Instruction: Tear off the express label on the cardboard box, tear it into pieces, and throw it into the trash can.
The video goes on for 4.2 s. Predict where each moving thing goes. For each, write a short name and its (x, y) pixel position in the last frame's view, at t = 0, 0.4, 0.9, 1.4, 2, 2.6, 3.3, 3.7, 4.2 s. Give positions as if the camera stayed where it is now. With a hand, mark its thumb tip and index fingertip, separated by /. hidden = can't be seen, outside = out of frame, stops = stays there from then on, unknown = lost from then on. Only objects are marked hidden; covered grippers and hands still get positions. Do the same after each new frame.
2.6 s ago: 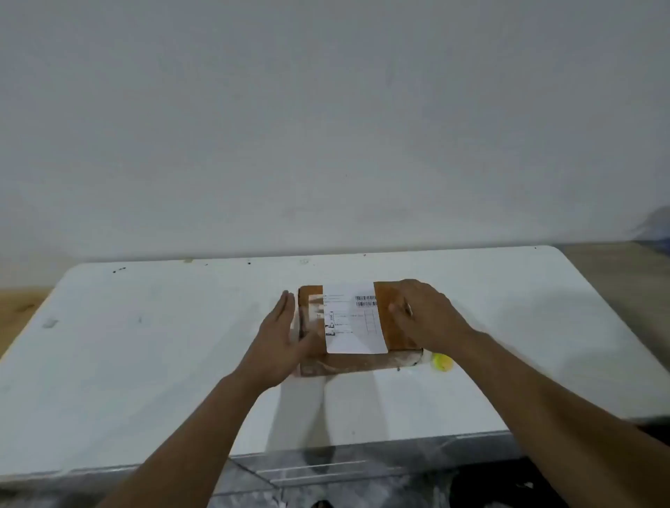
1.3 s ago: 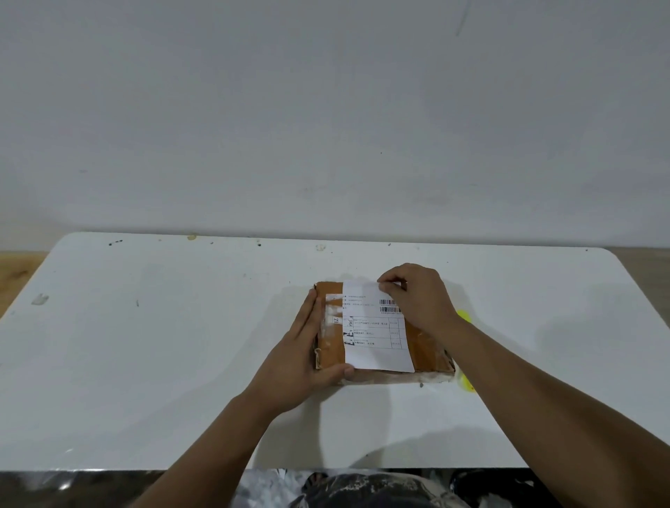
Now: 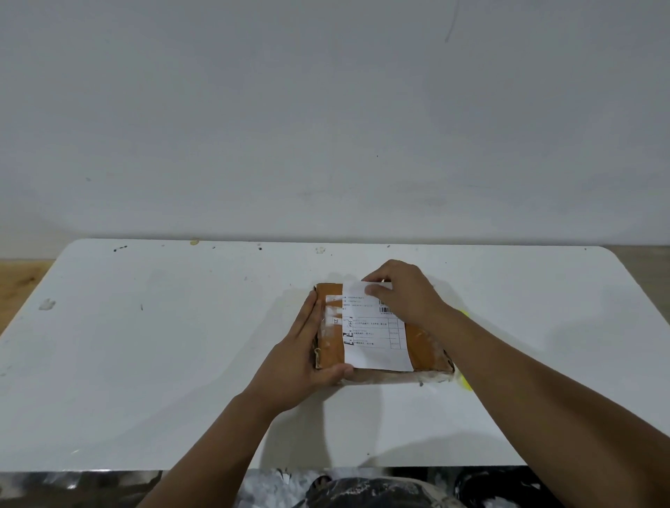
brown cardboard box: (381, 332) (383, 332) (386, 335) (386, 336) (388, 340) (389, 338) (390, 339) (399, 347) (405, 350)
white paper shipping label: (376, 327) (376, 330) (378, 330) (384, 338) (378, 329) (379, 332) (386, 338) (391, 341) (436, 324)
right hand: (368, 285)/(364, 279) (374, 286)/(370, 286) (388, 290)/(391, 299) (382, 310)/(390, 299) (397, 293)/(392, 282) (411, 302)/(413, 305) (426, 316)/(428, 322) (438, 323)/(439, 330) (492, 302)/(488, 314)

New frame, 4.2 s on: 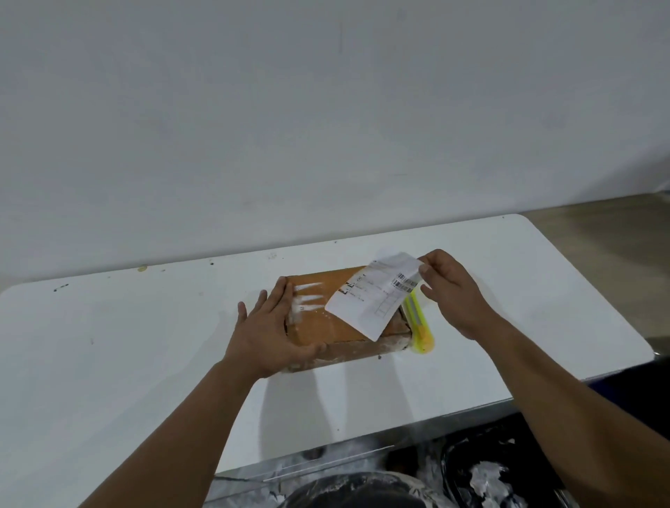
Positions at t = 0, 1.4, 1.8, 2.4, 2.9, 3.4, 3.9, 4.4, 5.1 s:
brown cardboard box: (345, 316) outside outside outside hidden hidden hidden hidden hidden
white paper shipping label: (375, 293) outside outside outside outside outside outside outside outside
left hand: (325, 342)/(288, 279) outside outside outside outside outside outside outside outside
right hand: (420, 267)/(419, 278) outside outside outside outside outside outside outside outside

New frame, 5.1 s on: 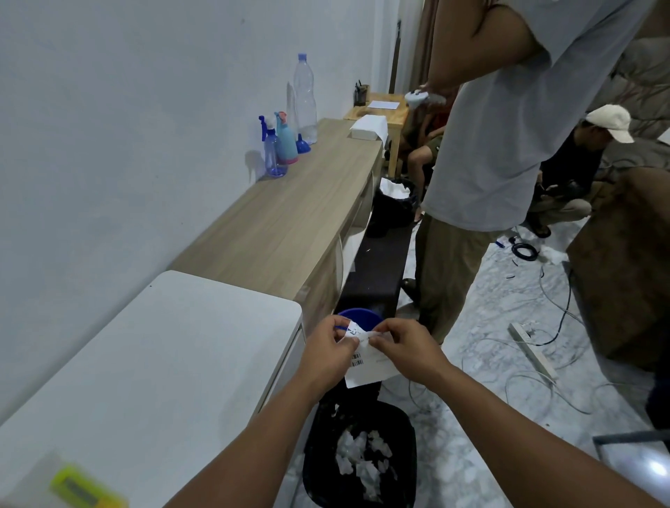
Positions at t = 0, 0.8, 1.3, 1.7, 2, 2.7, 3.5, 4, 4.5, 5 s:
white paper shipping label: (365, 358) (358, 362) (384, 335) (370, 338) (362, 338) (362, 355) (344, 345) (367, 334) (369, 328) (361, 339)
left hand: (359, 334)/(353, 323) (351, 318)/(355, 339) (329, 320)/(340, 333) (365, 318)/(363, 315) (355, 318)/(354, 310) (361, 327)/(364, 326) (332, 322)/(334, 323) (365, 336)/(368, 321) (361, 329)/(360, 311) (354, 333)/(358, 326)
right hand: (369, 335)/(368, 337) (359, 326)/(359, 332) (398, 307)/(393, 307) (381, 314)/(380, 310) (375, 318)/(371, 313) (366, 332)/(366, 331) (388, 315)/(385, 317) (379, 322)/(376, 317) (369, 329)/(392, 295) (360, 343)/(367, 331)

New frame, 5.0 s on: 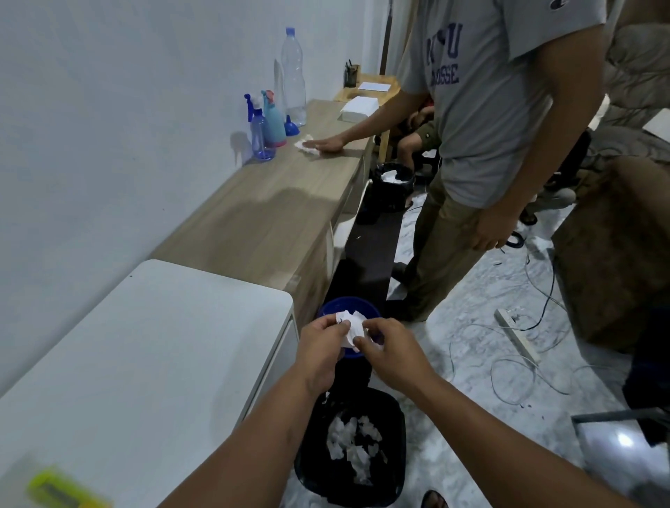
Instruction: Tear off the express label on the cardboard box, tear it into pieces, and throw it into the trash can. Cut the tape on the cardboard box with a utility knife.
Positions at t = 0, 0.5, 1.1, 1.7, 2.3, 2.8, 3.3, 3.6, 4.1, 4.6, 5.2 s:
white paper shipping label: (353, 328) (360, 329) (380, 380) (373, 387) (355, 447) (355, 447) hidden hidden hidden hidden hidden
yellow utility knife: (66, 493) (66, 493) (66, 493) (66, 493) (66, 493) (66, 493) (66, 493) (66, 493) (66, 493) (78, 495) outside
left hand: (348, 324)/(351, 318) (359, 324)/(361, 319) (348, 369)/(334, 359) (345, 388)/(335, 374) (343, 395)/(332, 379) (294, 443)/(270, 428) outside outside outside outside outside
right hand: (355, 336)/(361, 323) (356, 335)/(360, 339) (392, 373)/(386, 375) (385, 391)/(377, 373) (378, 395)/(367, 376) (333, 405)/(313, 393) outside outside outside outside/(76, 471) outside

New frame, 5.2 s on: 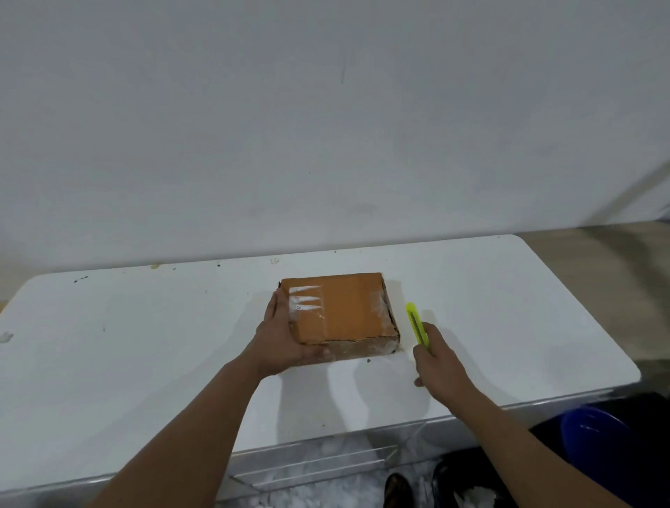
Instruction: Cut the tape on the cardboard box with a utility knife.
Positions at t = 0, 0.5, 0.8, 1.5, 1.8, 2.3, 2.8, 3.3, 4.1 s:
brown cardboard box: (337, 316) (338, 313) (338, 312) (336, 311) (335, 311) (335, 310) (332, 304) (324, 303) (320, 288)
yellow utility knife: (418, 329) (426, 351) (427, 350) (422, 364) (416, 362) (412, 367) (402, 336) (369, 302) (377, 346)
left hand: (331, 355)/(292, 284) (331, 355)/(287, 281) (329, 356)/(283, 281) (330, 355)/(287, 283) (330, 355)/(285, 282) (332, 353)/(286, 285) (337, 334)/(276, 290) (291, 335)/(273, 310) (292, 329)/(289, 323)
right hand: (418, 345)/(413, 324) (431, 372)/(425, 342) (430, 362)/(426, 363) (424, 375)/(422, 365) (420, 374)/(421, 354) (420, 380)/(421, 368) (405, 349)/(400, 337) (375, 312)/(374, 306) (381, 359)/(374, 351)

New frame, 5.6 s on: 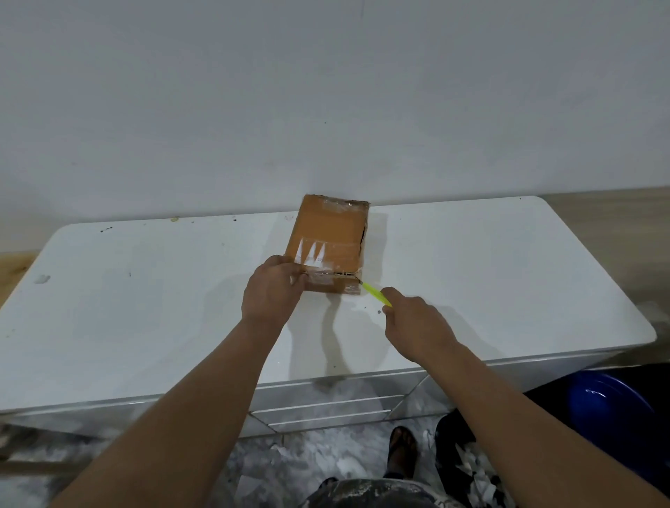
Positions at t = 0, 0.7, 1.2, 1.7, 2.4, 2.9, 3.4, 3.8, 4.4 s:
brown cardboard box: (329, 242) (332, 243) (331, 242) (325, 238) (299, 253) (286, 249) stops
yellow utility knife: (378, 295) (389, 295) (373, 308) (399, 297) (360, 265) (367, 287) (357, 293) (349, 294) (366, 297)
left hand: (300, 274)/(300, 268) (299, 274)/(299, 267) (301, 273)/(299, 267) (306, 271)/(299, 268) (311, 307)/(329, 287) (293, 280)/(329, 260) (292, 275)/(329, 256) (291, 274)/(316, 258) (296, 271)/(318, 257)
right hand: (388, 306)/(384, 298) (402, 306)/(401, 304) (383, 321)/(382, 320) (404, 309)/(401, 306) (360, 271)/(352, 273) (370, 299)/(366, 298) (361, 306)/(359, 308) (353, 308)/(355, 310) (372, 310)/(374, 314)

